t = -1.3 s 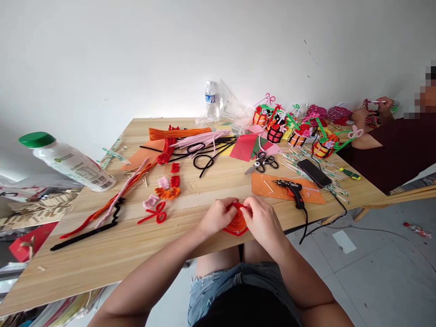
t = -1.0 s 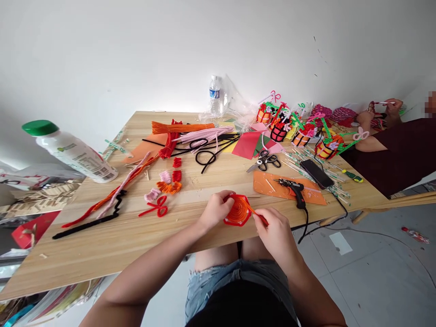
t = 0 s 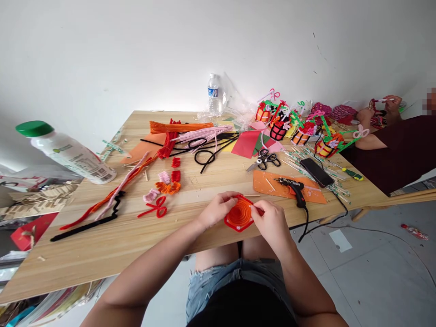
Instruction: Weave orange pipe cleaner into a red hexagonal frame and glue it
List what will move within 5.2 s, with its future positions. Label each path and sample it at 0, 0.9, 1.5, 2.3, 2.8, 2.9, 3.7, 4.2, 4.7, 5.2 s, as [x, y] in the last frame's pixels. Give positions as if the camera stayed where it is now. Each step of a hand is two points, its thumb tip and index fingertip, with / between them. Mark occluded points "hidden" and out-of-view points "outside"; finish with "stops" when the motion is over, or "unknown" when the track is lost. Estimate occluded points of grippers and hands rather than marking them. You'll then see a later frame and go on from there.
right hand: [255, 206]/[253, 212] [252, 210]/[249, 216] [253, 208]/[250, 212] [252, 200]/[251, 206] [249, 203]/[246, 205] [251, 204]/[248, 206] [251, 207]/[252, 215] [248, 206]/[247, 213] stops

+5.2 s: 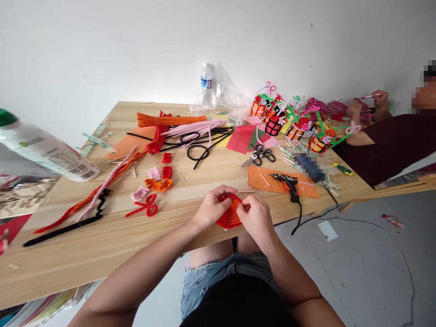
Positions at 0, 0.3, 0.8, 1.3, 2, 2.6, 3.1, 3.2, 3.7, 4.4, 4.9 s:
red hexagonal pipe-cleaner frame with orange spiral: [228, 211] [230, 211] [228, 208] [228, 208] [220, 198] [215, 187] [216, 188] [216, 188] [218, 183] [222, 179] [233, 185]
left hand: [233, 200]/[236, 193] [234, 199]/[236, 194] [231, 198]/[234, 191] [230, 197]/[233, 190] [223, 184]/[220, 173] [216, 176]/[209, 167] [215, 177]/[210, 168] [214, 178]/[210, 168] [201, 170]/[199, 171] [199, 166]/[200, 166] [223, 183]/[223, 183]
right hand: [243, 203]/[242, 209] [245, 201]/[244, 206] [241, 197]/[235, 198] [238, 198]/[234, 197] [225, 179]/[225, 184] [218, 177]/[214, 176] [219, 176]/[215, 177] [220, 176]/[215, 176] [223, 173]/[219, 172] [230, 169]/[224, 168] [239, 176]/[235, 176]

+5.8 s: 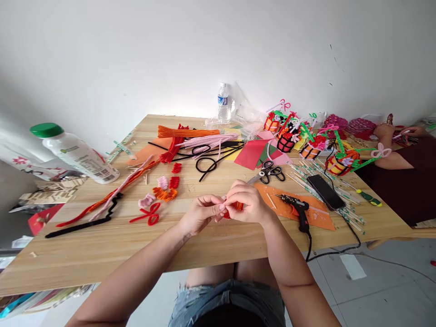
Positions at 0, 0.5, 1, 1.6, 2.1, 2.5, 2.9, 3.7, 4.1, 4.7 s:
red hexagonal pipe-cleaner frame with orange spiral: [233, 206] [233, 206] [233, 206] [233, 206] [233, 206] [231, 204] [233, 203] [224, 201] stops
left hand: [225, 207]/[224, 208] [221, 202]/[221, 203] [222, 204]/[222, 203] [224, 211]/[222, 210] [212, 190]/[216, 197] [228, 202]/[229, 191] [223, 201]/[231, 193] [219, 192]/[225, 189] [219, 191]/[224, 189] [220, 197]/[224, 192]
right hand: [225, 204]/[226, 209] [247, 179]/[246, 186] [223, 204]/[220, 200] [225, 207]/[225, 212] [257, 170]/[254, 178] [240, 194]/[238, 195] [239, 184]/[237, 189] [231, 193]/[221, 182] [230, 191]/[220, 182] [230, 189]/[221, 182]

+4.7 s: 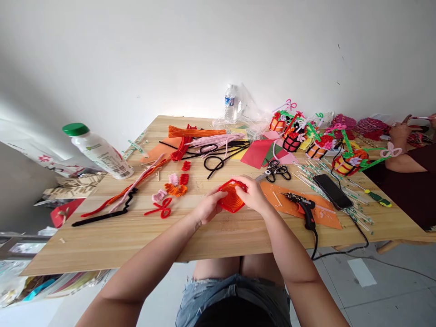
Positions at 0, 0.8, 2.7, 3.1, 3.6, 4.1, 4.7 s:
left hand: [228, 193]/[231, 189] [229, 199]/[232, 188] [227, 191]/[231, 181] [229, 193]/[227, 192] [230, 197]/[229, 198] [232, 197]/[230, 197] [218, 184]/[219, 185]
right hand: [238, 186]/[229, 179] [237, 187]/[228, 181] [246, 186]/[244, 189] [242, 186]/[239, 186] [233, 197]/[231, 199] [235, 196]/[235, 199] [261, 177]/[260, 185]

